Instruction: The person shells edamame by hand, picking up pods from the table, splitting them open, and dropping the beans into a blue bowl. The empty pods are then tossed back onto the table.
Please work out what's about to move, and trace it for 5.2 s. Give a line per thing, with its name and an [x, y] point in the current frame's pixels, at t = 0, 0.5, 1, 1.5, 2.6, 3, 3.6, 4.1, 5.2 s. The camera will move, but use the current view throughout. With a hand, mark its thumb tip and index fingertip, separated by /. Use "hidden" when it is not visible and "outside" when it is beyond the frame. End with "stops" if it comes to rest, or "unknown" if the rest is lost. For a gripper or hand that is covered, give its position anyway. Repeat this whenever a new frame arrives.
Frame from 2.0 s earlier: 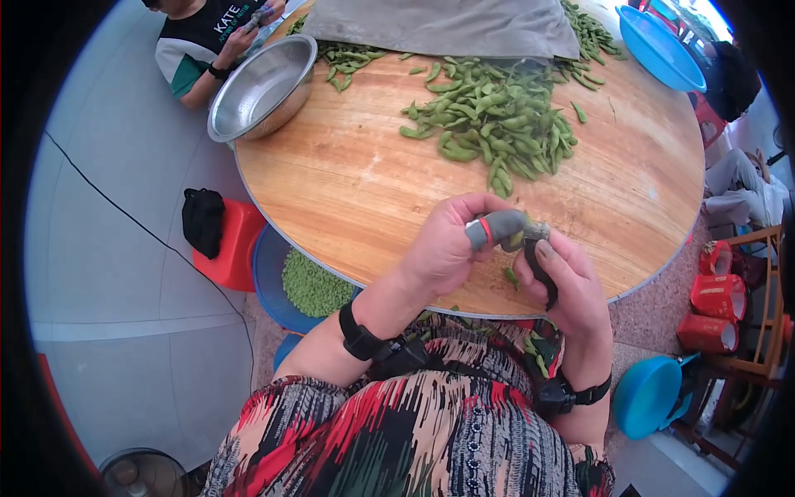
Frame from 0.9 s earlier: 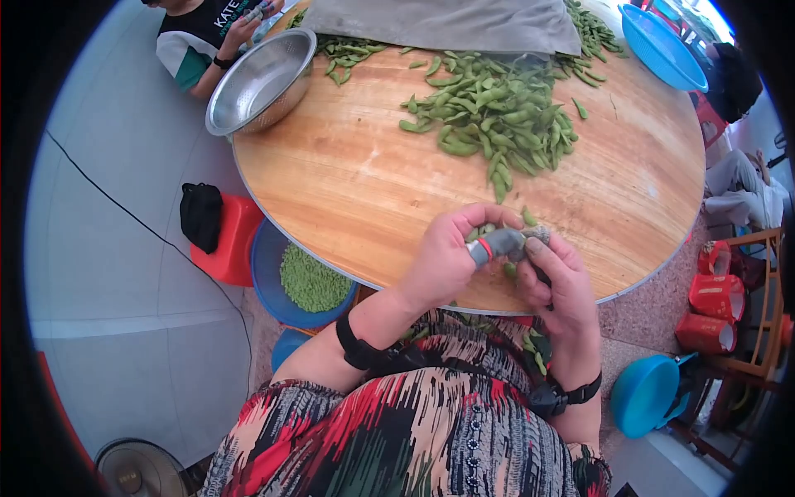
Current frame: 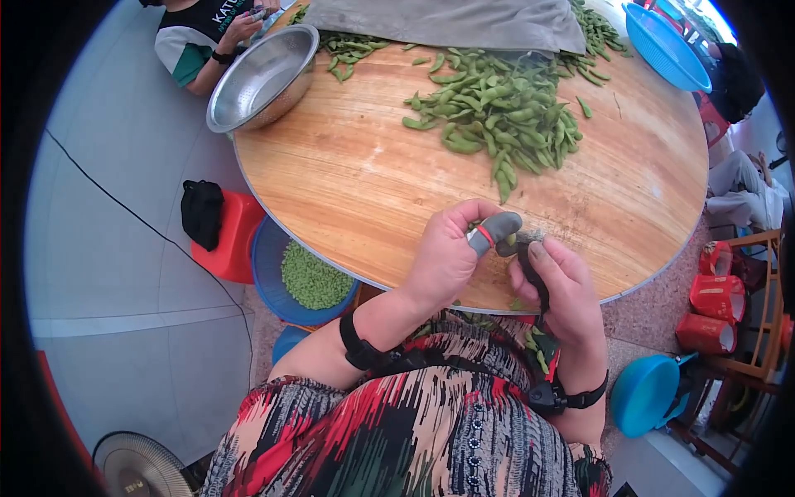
green edamame pod: [509, 240] [517, 262] hidden hidden hidden hidden hidden hidden hidden
green edamame pod: hidden hidden [505, 187] [539, 202] [523, 254] [510, 217] [509, 267] hidden hidden
short green edamame pod: hidden hidden hidden [505, 187] [505, 187] [505, 187] [505, 187] [515, 195] [520, 268]
handful of shelled beans: hidden hidden hidden hidden hidden [485, 223] [468, 218] [452, 215] hidden
left hand: [510, 222]/[511, 223] [516, 252]/[513, 251] [483, 210]/[486, 191] [519, 262]/[531, 246] [510, 231]/[520, 237] [520, 232]/[520, 198] [491, 227]/[504, 202] [490, 215]/[492, 188] [505, 248]/[519, 241]
right hand: [532, 243]/[524, 265] [532, 256]/[516, 259] [513, 206]/[507, 218] [557, 215]/[565, 219] [539, 254]/[525, 259] [530, 240]/[518, 243] [533, 252]/[517, 247] [532, 196]/[538, 193] [536, 260]/[518, 259]

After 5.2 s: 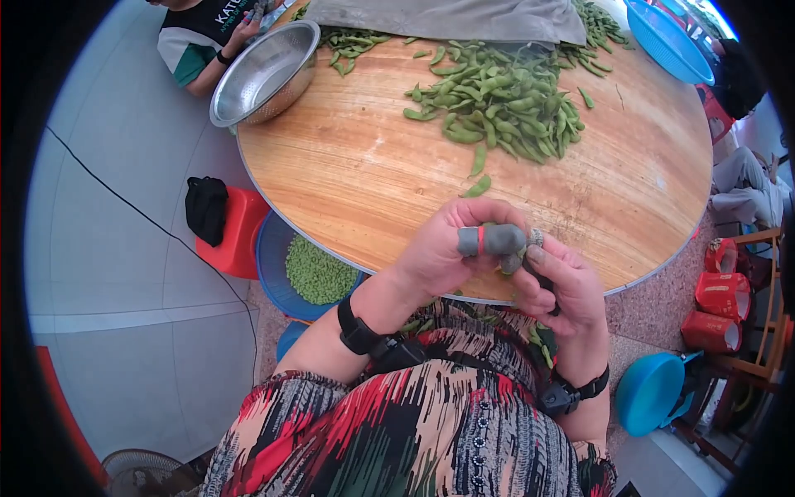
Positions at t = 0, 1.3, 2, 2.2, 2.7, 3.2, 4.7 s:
short green edamame pod: [520, 253] [525, 216] [542, 218] hidden hidden hidden hidden
curved green edamame pod: [477, 186] [477, 186] [477, 186] [477, 186] [475, 188] [472, 189] [491, 218]
handful of shelled beans: hidden [485, 217] [475, 222] [493, 244] [474, 210] [463, 238] hidden
left hand: [505, 233]/[519, 227] [514, 225]/[521, 217] [518, 232]/[526, 209] [522, 253]/[539, 214] [509, 218]/[505, 205] [491, 252]/[496, 246] [482, 197]/[495, 214]
right hand: [537, 247]/[519, 246] [536, 228]/[530, 235] [546, 243]/[540, 244] [535, 237]/[527, 232] [544, 197]/[539, 200] [490, 197]/[494, 180] [511, 219]/[495, 220]

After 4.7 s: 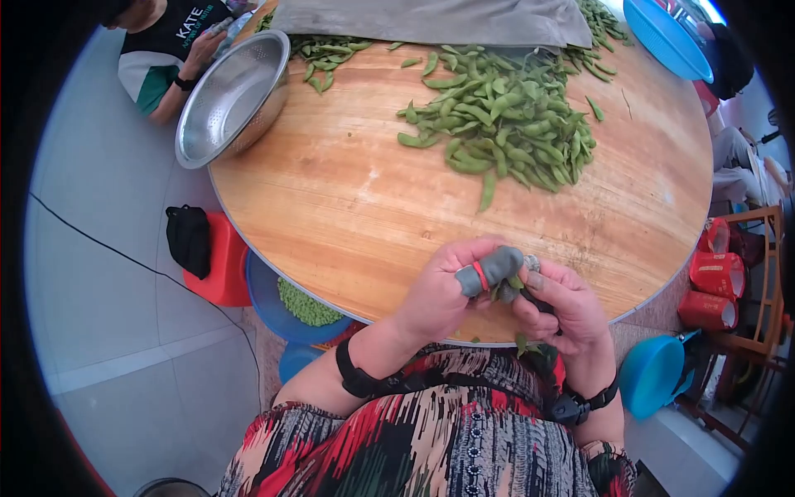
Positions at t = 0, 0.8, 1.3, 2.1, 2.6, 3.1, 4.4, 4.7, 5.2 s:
curved green edamame pod: [514, 281] [523, 286] [537, 259] [558, 268] [551, 290] [544, 287] [536, 260] [545, 298] [535, 270]
left hand: [507, 261]/[518, 275] [528, 273]/[531, 275] [548, 282]/[546, 263] [550, 278]/[552, 263] [546, 275]/[546, 263] [551, 305]/[550, 291] [536, 271]/[538, 258] [532, 283]/[539, 284] [553, 290]/[550, 264]
right hand: [533, 273]/[516, 276] [532, 285]/[523, 294] [561, 277]/[557, 290] [569, 284]/[568, 269] [572, 287]/[561, 317] [562, 294]/[550, 305] [550, 283]/[548, 299] [554, 297]/[552, 312] [558, 286]/[551, 291]

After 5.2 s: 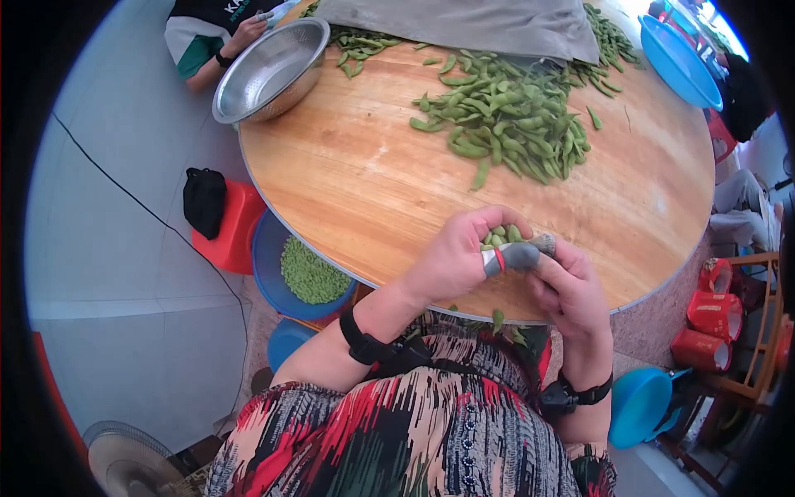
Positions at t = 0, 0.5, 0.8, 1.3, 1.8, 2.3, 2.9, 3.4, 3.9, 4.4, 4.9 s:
curved green edamame pod: [513, 235] [514, 219] [523, 220] [535, 233] [514, 263] hidden hidden hidden hidden hidden hidden
handful of shelled beans: [494, 239] [474, 227] [483, 235] [475, 249] [465, 244] [455, 239] hidden hidden hidden hidden hidden
green edamame pod: hidden hidden hidden hidden hidden hidden hidden hidden [546, 242] [525, 238] [521, 275]
left hand: [529, 256]/[529, 235] [511, 231]/[507, 207] [519, 236]/[513, 225] [499, 213]/[509, 215] [517, 245]/[520, 243] [481, 210]/[498, 200] [254, 245]/[260, 241] [275, 207]/[291, 182] [533, 243]/[548, 236] [533, 242]/[531, 232] [522, 269]/[526, 261]
right hand: [535, 257]/[529, 262] [527, 247]/[525, 250] [524, 250]/[528, 250] [544, 255]/[541, 257] [521, 273]/[526, 276] [553, 211]/[548, 229] [563, 139]/[566, 125] [540, 226]/[553, 223] [562, 253]/[550, 253] [546, 263]/[537, 282] [537, 273]/[522, 277]

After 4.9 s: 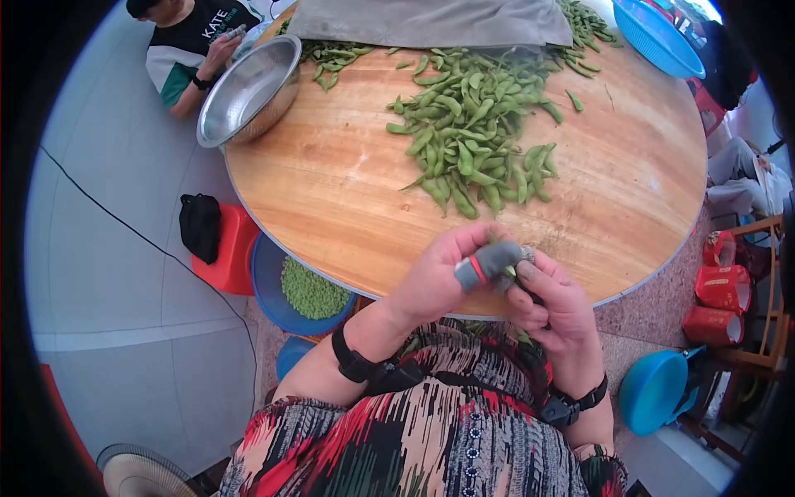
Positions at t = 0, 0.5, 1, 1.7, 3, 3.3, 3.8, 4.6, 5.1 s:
green edamame pod: [509, 268] [504, 249] hidden hidden hidden hidden hidden hidden hidden
green edamame pod: hidden hidden hidden [484, 224] [498, 237] [483, 249] [499, 257] hidden hidden
green edamame pod: hidden hidden hidden hidden hidden hidden hidden [503, 211] [502, 231]
left hand: [507, 262]/[512, 254] [495, 255]/[511, 243] [499, 232]/[507, 205] [495, 232]/[498, 224] [497, 255]/[512, 240] [480, 264]/[489, 253] [464, 255]/[479, 250] [501, 224]/[503, 209] [499, 228]/[503, 227]
right hand: [527, 265]/[511, 271] [549, 207]/[553, 205] [533, 217]/[545, 212] [518, 253]/[511, 279] [521, 257]/[511, 266] [503, 273]/[502, 280] [515, 247]/[519, 246] [517, 229]/[513, 233] [523, 244]/[509, 251]

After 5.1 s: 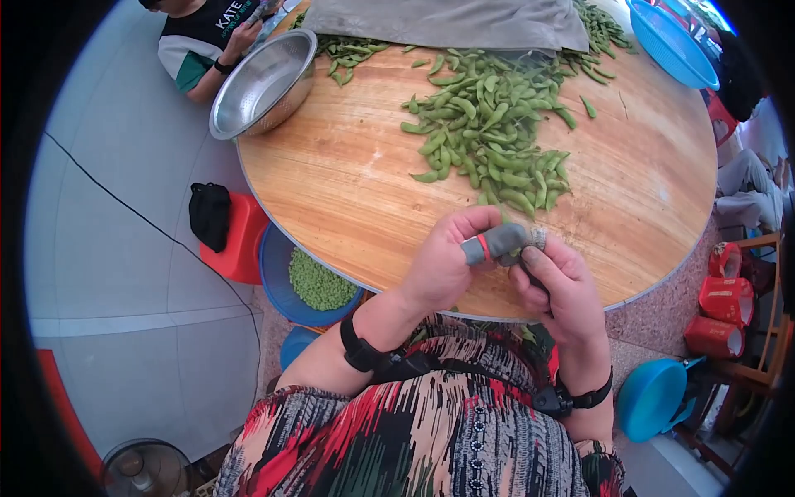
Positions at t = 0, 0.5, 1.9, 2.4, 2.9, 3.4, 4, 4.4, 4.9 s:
green edamame pod: hidden hidden [480, 209] [478, 211] [493, 241] [495, 253] [490, 244] [509, 230] hidden
left hand: [507, 233]/[512, 232] [518, 254]/[515, 236] [509, 269]/[504, 254] [464, 241]/[475, 233] [483, 240]/[496, 217] [495, 239]/[491, 229] [505, 262]/[504, 246] [441, 209]/[457, 196] [397, 196]/[434, 189]
right hand: [530, 249]/[516, 256] [522, 256]/[523, 264] [510, 274]/[509, 274] [501, 211]/[503, 202] [512, 236]/[503, 247] [511, 256]/[503, 276] [507, 261]/[506, 264] [510, 244]/[506, 244] [482, 239]/[496, 232]

